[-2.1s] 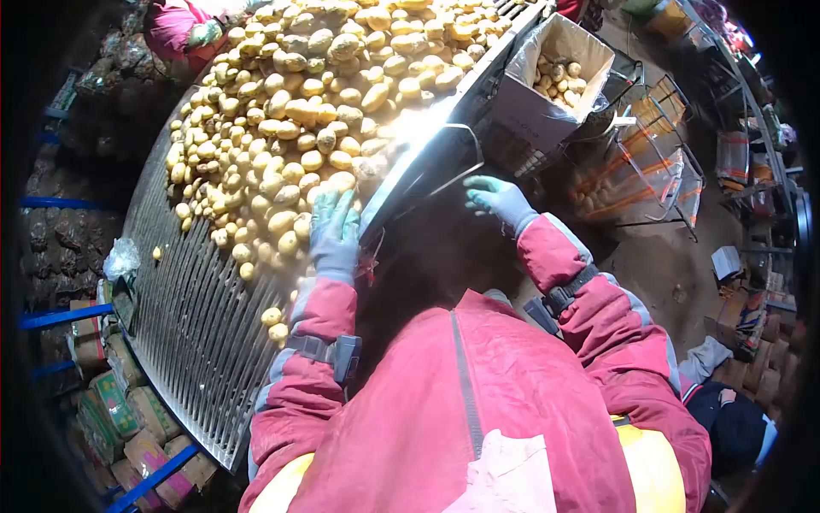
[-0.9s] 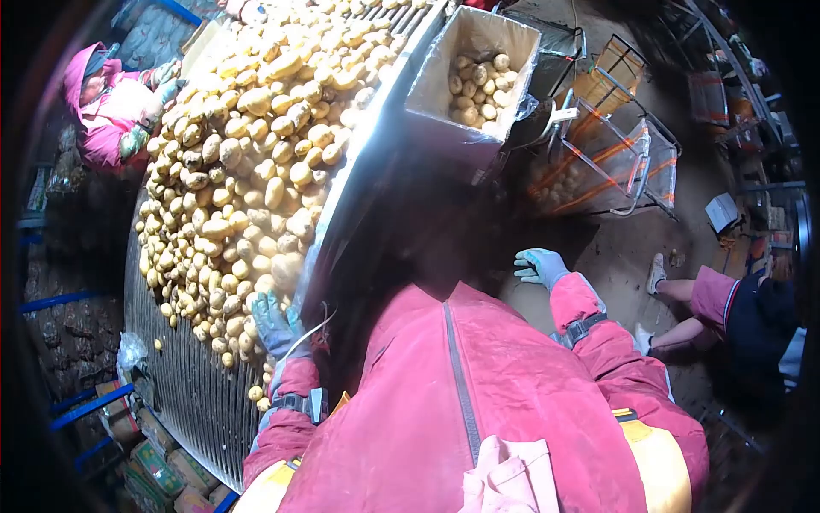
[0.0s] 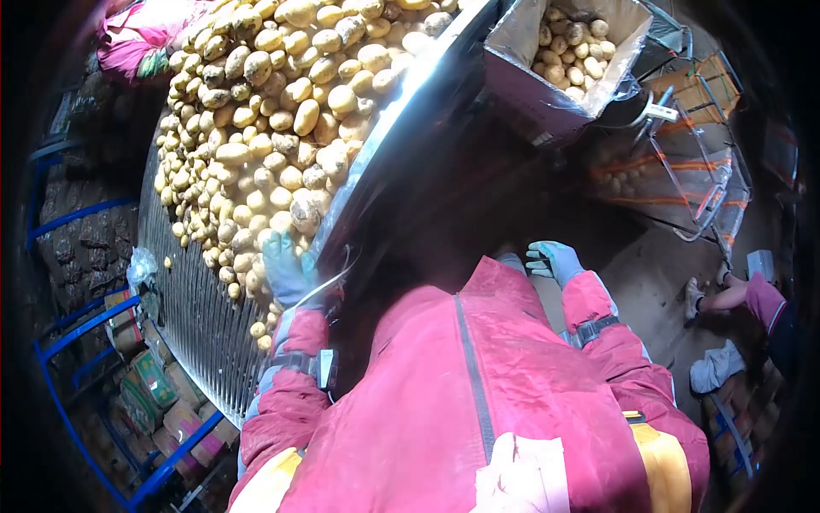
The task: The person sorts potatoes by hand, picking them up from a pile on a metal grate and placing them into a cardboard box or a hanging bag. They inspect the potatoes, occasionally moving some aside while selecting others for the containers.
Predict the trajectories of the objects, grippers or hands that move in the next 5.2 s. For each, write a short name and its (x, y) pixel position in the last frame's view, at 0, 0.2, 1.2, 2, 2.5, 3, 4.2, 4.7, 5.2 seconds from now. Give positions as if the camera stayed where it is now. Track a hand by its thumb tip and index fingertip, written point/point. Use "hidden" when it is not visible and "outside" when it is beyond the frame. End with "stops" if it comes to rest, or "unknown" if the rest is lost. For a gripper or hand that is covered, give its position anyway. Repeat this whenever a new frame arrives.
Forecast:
right hand: (541, 243)/(532, 245) (534, 238)/(526, 239) (547, 259)/(538, 259) (575, 239)/(564, 237) (574, 256)/(563, 254) (583, 230)/(571, 227) (570, 230)/(559, 231) (576, 253)/(564, 253) (548, 211)/(540, 214)

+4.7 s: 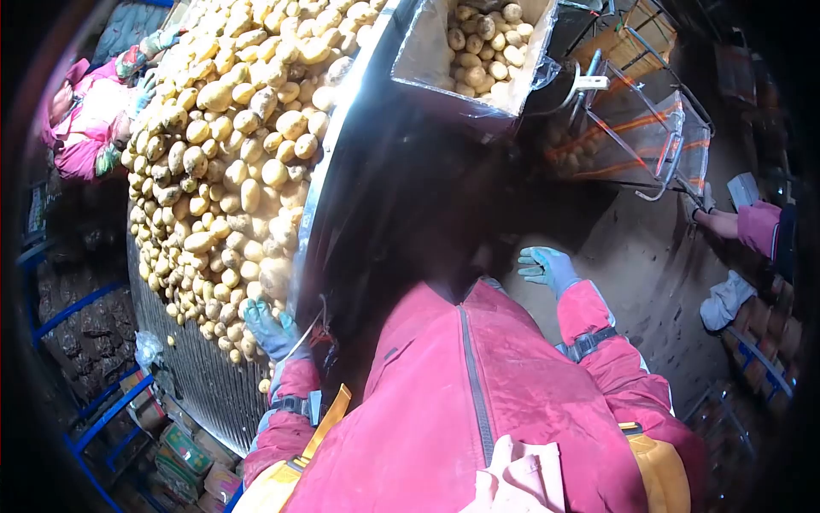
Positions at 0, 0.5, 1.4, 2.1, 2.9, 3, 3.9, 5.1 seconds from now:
left hand: (281, 311)/(262, 301) (283, 314)/(260, 303) (326, 376)/(331, 370) (234, 183)/(217, 167) (273, 115)/(263, 83) (270, 114)/(263, 83) (274, 123)/(257, 97) (268, 84)/(274, 76)
right hand: (535, 249)/(525, 251) (496, 218)/(489, 221) (258, 68)/(257, 58) (241, 98)/(246, 87) (512, 40)/(508, 59) (557, 41)/(551, 58) outside (318, 11)/(308, 47)

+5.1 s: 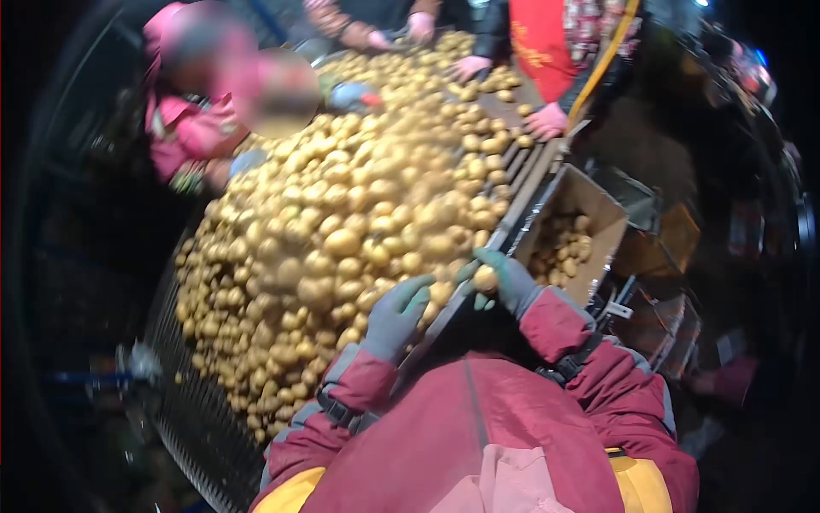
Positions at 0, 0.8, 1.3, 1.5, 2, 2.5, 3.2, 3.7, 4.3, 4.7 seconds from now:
small yellow potato: (486, 277) (505, 287) (537, 288) (519, 273) (517, 315) (552, 302) (585, 265) hidden hidden hidden
round yellow potato: hidden hidden hidden (474, 214) (495, 300) (535, 276) (578, 244) hidden hidden hidden
blemished potato: hidden hidden hidden hidden hidden hidden hidden hidden (410, 261) (422, 281)
left hand: (424, 294)/(426, 282) (450, 223)/(454, 200) (404, 160)/(402, 149) (481, 198)/(485, 182) (505, 272)/(508, 252) (496, 286)/(498, 273) (410, 214)/(401, 197) (420, 186)/(429, 183) (416, 249)/(408, 236) (416, 252)/(427, 254)
right hand: (479, 246)/(461, 273) (490, 283)/(485, 283) (520, 290)/(511, 264) (505, 258)/(491, 238) (492, 275)/(471, 276) (550, 255)/(520, 273) (588, 237)/(586, 229) (497, 231)/(484, 235) (422, 276)/(415, 232) (421, 298)/(425, 261)

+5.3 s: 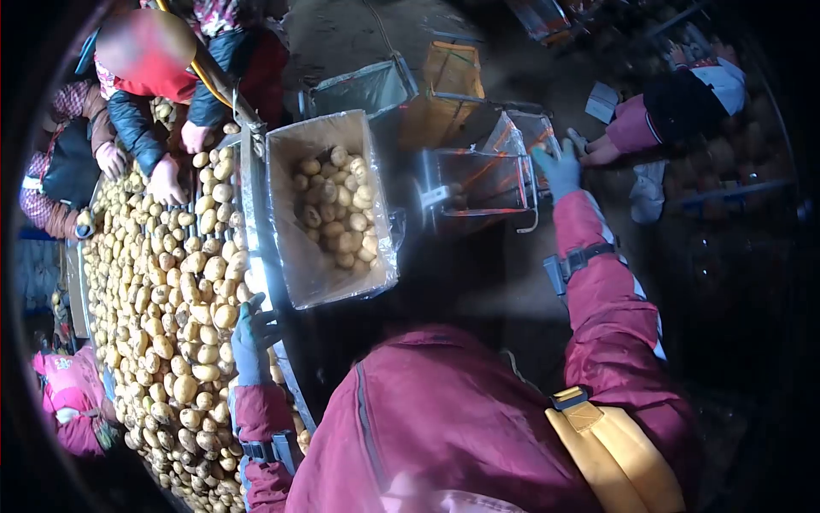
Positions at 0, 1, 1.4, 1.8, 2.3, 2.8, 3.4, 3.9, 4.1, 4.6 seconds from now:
pale round potato: hidden (206, 266) (198, 257) (399, 151) hidden hidden hidden hidden hidden hidden
oval yellow potato: hidden hidden hidden hidden hidden (211, 293) (249, 284) (248, 337) (250, 356) (342, 336)
large yellow potato: (185, 388) (185, 388) (185, 388) (185, 388) (185, 388) (185, 388) (185, 388) (183, 375) (223, 357) (309, 344)
left hand: (244, 304)/(261, 298) (201, 402)/(205, 387) (206, 364)/(205, 352) (233, 335)/(210, 316) (171, 297)/(165, 287) (228, 384)/(214, 372) (149, 354)/(143, 345) (176, 376)/(172, 358) (201, 361)/(207, 336) (289, 311)/(294, 300)
right hand: (527, 149)/(540, 140) (211, 267)/(196, 256) (197, 248)/(197, 256) (400, 145)/(397, 149) (483, 137)/(472, 131) (214, 300)/(201, 281) (227, 274)/(229, 284) (222, 336)/(222, 343) (213, 348)/(216, 360) (297, 317)/(297, 337)

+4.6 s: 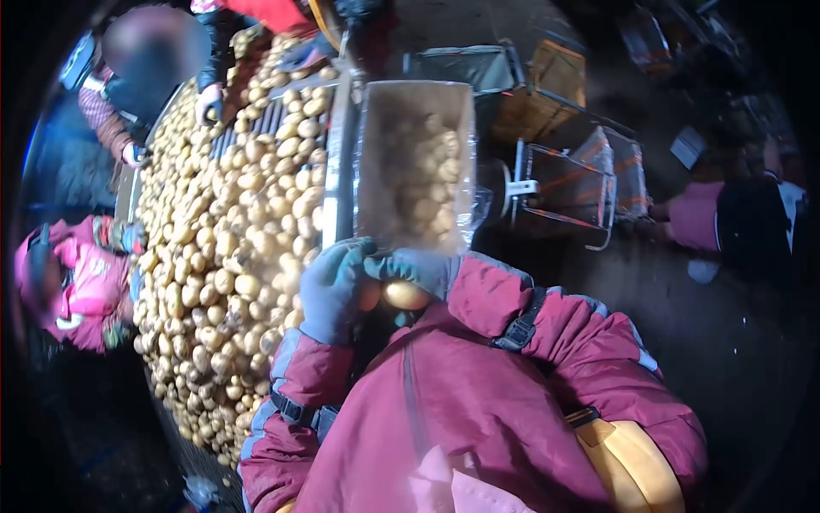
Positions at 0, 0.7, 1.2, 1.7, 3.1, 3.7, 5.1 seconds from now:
pale spotted potato: hidden hidden (232, 302) (255, 301) (256, 316) (244, 330) (580, 200)
medium yellow potato: hidden hidden hidden hidden hidden (214, 364) (448, 269)
left hand: (360, 256)/(365, 246) (391, 301)/(391, 292) (246, 309)/(220, 294) (265, 298)/(247, 278) (260, 314)/(236, 299) (216, 355)/(196, 351) (476, 255)/(474, 252)
right hand: (367, 263)/(359, 284) (539, 157)/(530, 153) (282, 274)/(283, 276) (245, 283)/(254, 299) (241, 292)/(247, 307) (237, 333)/(236, 323) (580, 170)/(575, 159)

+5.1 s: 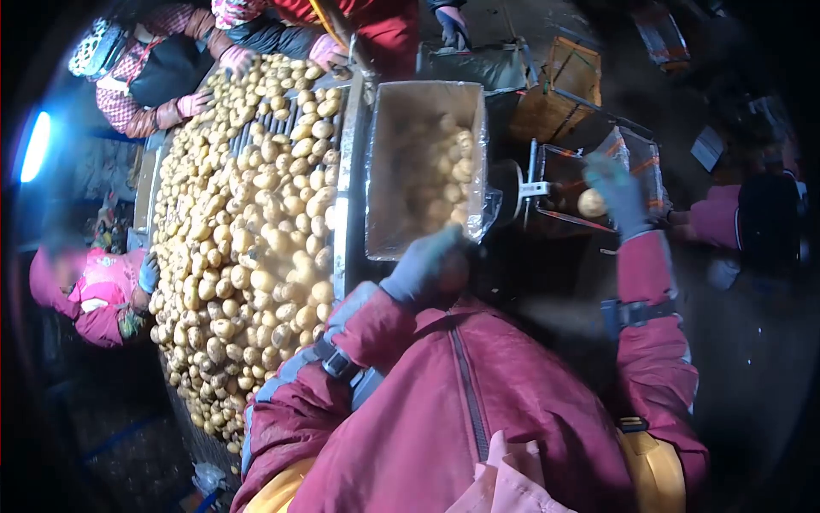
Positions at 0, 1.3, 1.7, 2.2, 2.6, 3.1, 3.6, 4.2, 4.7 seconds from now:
pale round potato: hidden hidden hidden (300, 298) (305, 282) (367, 216) (572, 192) hidden hidden
left hand: (478, 258)/(478, 255) (248, 269)/(227, 262) (240, 278)/(231, 267) (245, 304)/(243, 291) (209, 285)/(198, 274) (226, 272)/(208, 260) (247, 258)/(244, 249) (238, 353)/(233, 343) (280, 340)/(240, 320)
right hand: (592, 172)/(587, 161) (334, 191)/(334, 205) (265, 275)/(275, 285) (278, 289)/(283, 294) (286, 272)/(284, 277) (368, 196)/(360, 211) (583, 147)/(577, 137) (268, 294)/(252, 285) (277, 205)/(264, 209)

